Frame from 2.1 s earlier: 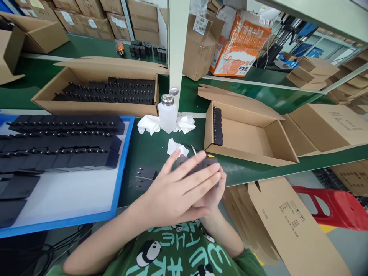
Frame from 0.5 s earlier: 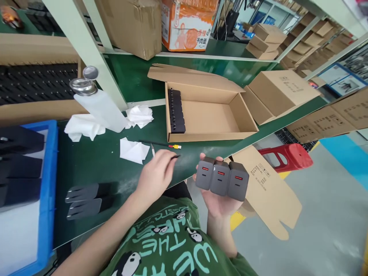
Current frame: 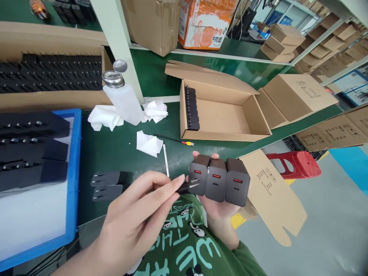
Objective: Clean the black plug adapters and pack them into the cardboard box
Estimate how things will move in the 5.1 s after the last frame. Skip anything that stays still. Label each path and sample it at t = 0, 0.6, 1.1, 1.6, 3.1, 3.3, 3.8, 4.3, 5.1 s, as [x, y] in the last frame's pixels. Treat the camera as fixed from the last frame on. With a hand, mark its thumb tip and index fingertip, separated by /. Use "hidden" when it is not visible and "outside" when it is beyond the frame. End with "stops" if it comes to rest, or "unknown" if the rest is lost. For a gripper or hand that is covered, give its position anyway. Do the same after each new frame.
pair of black plug adapters: [208, 178] [199, 178] [196, 177] [193, 177] [182, 176] [169, 178] [113, 184] [93, 189] [112, 205]
single black plug adapter: [237, 183] [228, 187] [224, 187] [221, 187] [206, 171] [194, 175] [208, 157] [204, 154] [185, 151]
black tweezers: [186, 186] [183, 186] [182, 181] [180, 178] [137, 170] [137, 170] [137, 170] [137, 170] [176, 169]
left hand: [159, 193]/[178, 180] [158, 193]/[166, 199] [157, 196]/[162, 199] [156, 196]/[161, 194] [182, 201]/[170, 149] [175, 194]/[159, 154] [132, 196]/[85, 158] [108, 196]/[55, 166] [117, 220]/[79, 177]
right hand: [239, 173]/[224, 171] [230, 178]/[214, 169] [231, 178]/[209, 168] [226, 180]/[201, 164] [202, 163]/[178, 162] [196, 165]/[172, 163] [199, 157]/[194, 152] [192, 157]/[196, 149] [158, 174]/[159, 168]

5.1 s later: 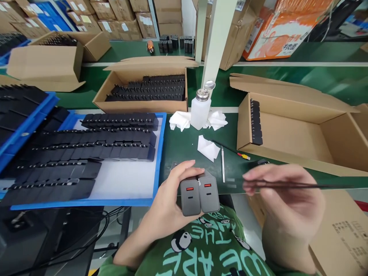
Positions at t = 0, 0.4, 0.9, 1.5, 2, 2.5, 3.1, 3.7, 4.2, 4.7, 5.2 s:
pair of black plug adapters: [200, 194] [207, 203] [208, 204] [204, 200] [202, 188] [203, 192] [200, 191] [203, 196] [204, 204] [201, 207] [208, 207]
black tweezers: [287, 186] [262, 193] [260, 194] [286, 174] [250, 165] [235, 157] stops
white cleaning cloth: [208, 148] [208, 148] [208, 148] [208, 148] [208, 148] [206, 146] [208, 170] [219, 178] [219, 199] [218, 199] [228, 178]
left hand: [195, 207]/[185, 165] [202, 219]/[194, 169] [205, 220]/[196, 169] [202, 219]/[192, 169] [204, 208]/[190, 174] [204, 209]/[186, 177] [202, 209]/[186, 179] [197, 207]/[189, 183] [199, 204]/[197, 190] [197, 202]/[195, 199] [201, 209]/[195, 200]
right hand: [244, 182]/[250, 177] [233, 195]/[246, 191] [232, 196]/[243, 191] [264, 176]/[271, 172] [231, 167]/[227, 163] [207, 156]/[199, 154] [218, 164]/[202, 167] [223, 173]/[211, 176] [208, 199]/[211, 195] [206, 198]/[213, 196] [217, 166]/[227, 168]

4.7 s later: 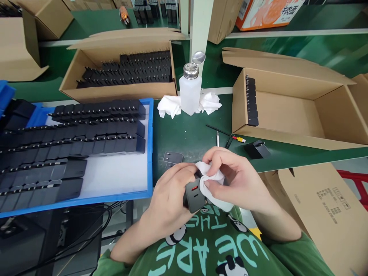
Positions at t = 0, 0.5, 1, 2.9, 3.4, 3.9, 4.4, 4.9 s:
pair of black plug adapters: [197, 195] [204, 194] [197, 195] [199, 194] [201, 194] [201, 194] [197, 193] [174, 179]
black tweezers: [229, 142] [229, 142] [229, 142] [283, 171] [263, 197] [251, 192] [251, 175] [237, 153]
white cleaning cloth: [214, 186] [225, 162] [217, 181] [193, 144] stops
left hand: [193, 190]/[190, 188] [198, 196]/[190, 189] [196, 192]/[186, 193] [197, 203]/[194, 174] [201, 205]/[197, 174] [201, 205]/[197, 174] [195, 201]/[193, 176] [181, 187]/[167, 164]
right hand: [202, 185]/[209, 184] [212, 151]/[223, 152] [202, 180]/[207, 181] [244, 166]/[253, 159] [242, 195]/[248, 191] [234, 195]/[237, 191] [247, 179]/[253, 171] [229, 157]/[222, 150]

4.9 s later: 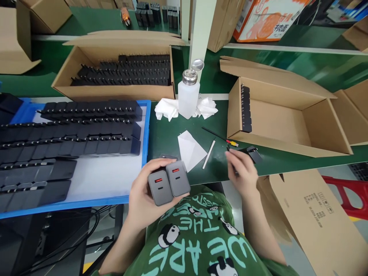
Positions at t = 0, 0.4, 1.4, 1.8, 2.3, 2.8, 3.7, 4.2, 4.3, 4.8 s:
pair of black plug adapters: [169, 182] [176, 181] [188, 180] [200, 181] [225, 169] [227, 180] [197, 186] [178, 194] [173, 194] [158, 190]
black tweezers: [231, 159] [219, 152] stops
white cleaning cloth: [190, 150] [189, 144] [201, 140] [205, 139] [205, 139] [205, 139] [205, 139] [201, 137] [200, 138] [209, 135]
left hand: [176, 191]/[163, 167] [177, 189]/[168, 167] [193, 193]/[183, 166] [199, 190]/[198, 165] [202, 211]/[191, 142] [195, 171]/[207, 155] [162, 199]/[189, 144] [119, 199]/[190, 150] [111, 201]/[187, 150] [108, 189]/[173, 146]
right hand: [223, 161]/[217, 155] [185, 161]/[180, 159] [202, 148]/[200, 142] [207, 174]/[176, 173] [210, 181]/[222, 149] [212, 184]/[224, 161] [204, 233]/[213, 170] [196, 144]/[196, 148] [198, 142]/[199, 147] [201, 126]/[203, 128]

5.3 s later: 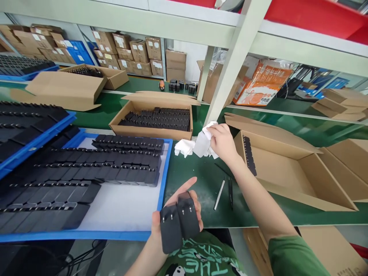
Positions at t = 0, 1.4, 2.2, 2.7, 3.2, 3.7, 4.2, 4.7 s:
pair of black plug adapters: [179, 223] [182, 229] [179, 232] [176, 233] [181, 225] [185, 220] [190, 228] [190, 225]
white cleaning cloth: [210, 134] [206, 134] [208, 130] [209, 132] [202, 208] [233, 236] [223, 199] [211, 226]
left hand: [146, 213]/[186, 181] [146, 242]/[189, 184] [141, 236]/[190, 185] [136, 233]/[187, 187] unknown
right hand: [205, 137]/[198, 133] [200, 137]/[196, 134] [200, 133]/[197, 137] [200, 132]/[198, 139] [205, 220]/[188, 208] [232, 239]/[214, 229] [220, 213]/[209, 201] [210, 236]/[200, 214]

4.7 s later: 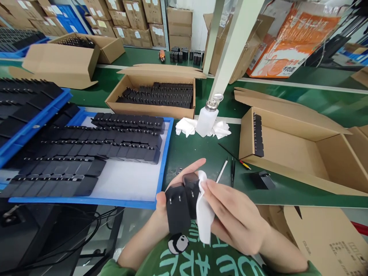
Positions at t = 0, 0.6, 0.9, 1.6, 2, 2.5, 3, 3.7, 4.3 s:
pair of black plug adapters: [184, 203] [177, 199] [179, 201] [183, 195] [180, 197] [182, 201] [179, 201] [179, 205] [181, 212]
white cleaning cloth: [204, 207] [231, 200] [228, 176] [233, 184] [216, 103] [213, 102] stops
left hand: [151, 194]/[195, 165] [135, 188]/[194, 161] [137, 192]/[192, 161] [149, 186]/[193, 159] [146, 188]/[191, 161] [145, 201]/[191, 163] [143, 198]/[192, 163] [142, 200]/[192, 166] [145, 214]/[195, 168]
right hand: [205, 214]/[194, 193] [229, 193]/[224, 191] [227, 173]/[225, 170] [234, 174]/[222, 170] [210, 110]/[202, 108] [203, 110]/[200, 112] [204, 108]/[200, 114] stops

